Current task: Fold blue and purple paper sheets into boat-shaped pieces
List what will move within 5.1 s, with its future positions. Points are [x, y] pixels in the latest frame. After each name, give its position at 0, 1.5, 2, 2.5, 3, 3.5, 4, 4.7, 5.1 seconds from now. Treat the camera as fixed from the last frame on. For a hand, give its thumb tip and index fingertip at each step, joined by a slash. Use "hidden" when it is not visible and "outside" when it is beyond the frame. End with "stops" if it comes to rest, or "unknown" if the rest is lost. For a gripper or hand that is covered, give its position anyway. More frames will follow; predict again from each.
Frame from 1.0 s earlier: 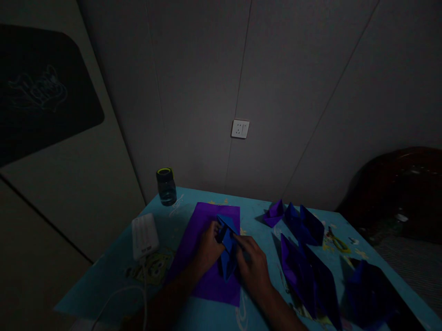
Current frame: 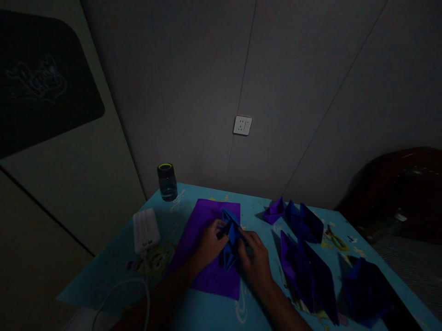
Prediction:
light blue paper boat: [231, 239] [236, 230] [236, 237] [239, 238] [240, 229] [246, 230] [283, 296] [246, 286] [243, 263]
left hand: [229, 233]/[228, 226] [225, 227]/[228, 227] [225, 225]/[228, 226] [228, 227]/[229, 228] [216, 216]/[216, 215] [204, 210]/[204, 209] [213, 215]/[228, 234] [228, 228]/[225, 233] [210, 209]/[210, 209]
right hand: [241, 241]/[236, 229] [247, 236]/[244, 225] [243, 236]/[246, 225] [250, 236]/[251, 233] [264, 227]/[258, 222] [288, 229]/[282, 230] [293, 250]/[285, 249] [284, 245]/[289, 261] [296, 304]/[280, 293]

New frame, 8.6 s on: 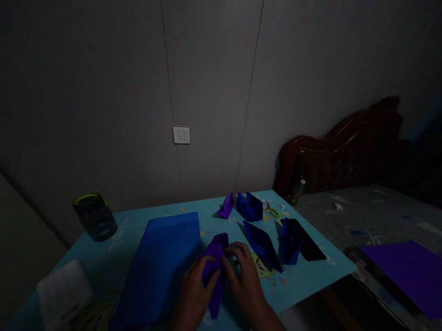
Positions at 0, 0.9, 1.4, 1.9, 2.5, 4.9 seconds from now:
purple paper boat: [215, 268] [214, 255] [217, 261] [222, 267] [229, 264] [223, 289]
left hand: [214, 270]/[217, 262] [215, 261]/[215, 262] [219, 266]/[220, 259] [222, 267]/[224, 261] [216, 263]/[218, 258] unknown
right hand: [228, 257]/[224, 253] [229, 263]/[224, 256] [228, 262]/[227, 252] [225, 263]/[231, 256] [238, 265]/[236, 256] [243, 240]/[240, 241]

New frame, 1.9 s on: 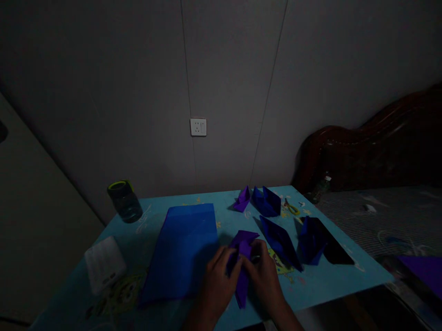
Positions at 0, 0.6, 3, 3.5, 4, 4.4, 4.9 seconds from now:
purple paper boat: [242, 259] [245, 258] [243, 279] [210, 265] [194, 244] [185, 251] [184, 247]
right hand: [242, 254]/[248, 249] [255, 258]/[252, 249] [261, 235]/[258, 235] [249, 263]/[239, 255] [225, 248]/[219, 251] [216, 256]/[217, 243] [192, 258]/[192, 238]

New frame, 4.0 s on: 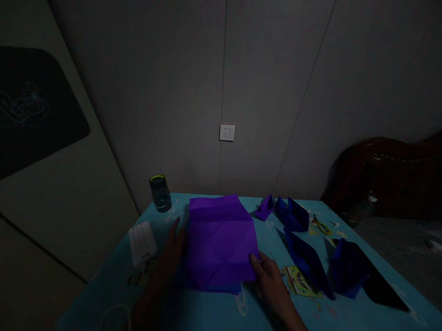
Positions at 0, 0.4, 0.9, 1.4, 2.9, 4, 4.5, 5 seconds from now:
purple paper boat: [221, 242] [209, 247] [209, 244] [215, 243] [201, 230] stops
small purple paper boat: [264, 209] [264, 209] [264, 209] [265, 204] [236, 222] [230, 235] [231, 230] [238, 238]
left hand: [184, 227]/[182, 220] [181, 270]/[185, 262] [186, 266]/[194, 251] [206, 250]/[210, 246] [229, 230]/[230, 226] [227, 231]/[224, 230] [223, 226]/[222, 217] [231, 230]/[234, 229]
right hand: [249, 253]/[241, 255] [237, 259]/[237, 247] [215, 255]/[216, 236] [250, 220]/[250, 210] [240, 230]/[237, 223] [237, 232]/[231, 222] [240, 229]/[237, 217] [242, 228]/[247, 226]

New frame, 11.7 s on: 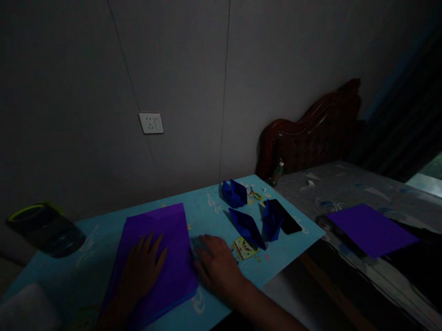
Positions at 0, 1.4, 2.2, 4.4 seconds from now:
small purple paper boat: [157, 257] [84, 255] [84, 255] hidden
dark blue paper boat: [247, 227] [171, 242] [167, 246] [197, 255]
left hand: [163, 252]/[162, 238] [166, 248]/[168, 239] [160, 243]/[157, 240] unknown
right hand: [200, 263]/[197, 247] [179, 238]/[183, 233] [186, 234]/[181, 227] [209, 208]/[211, 212]

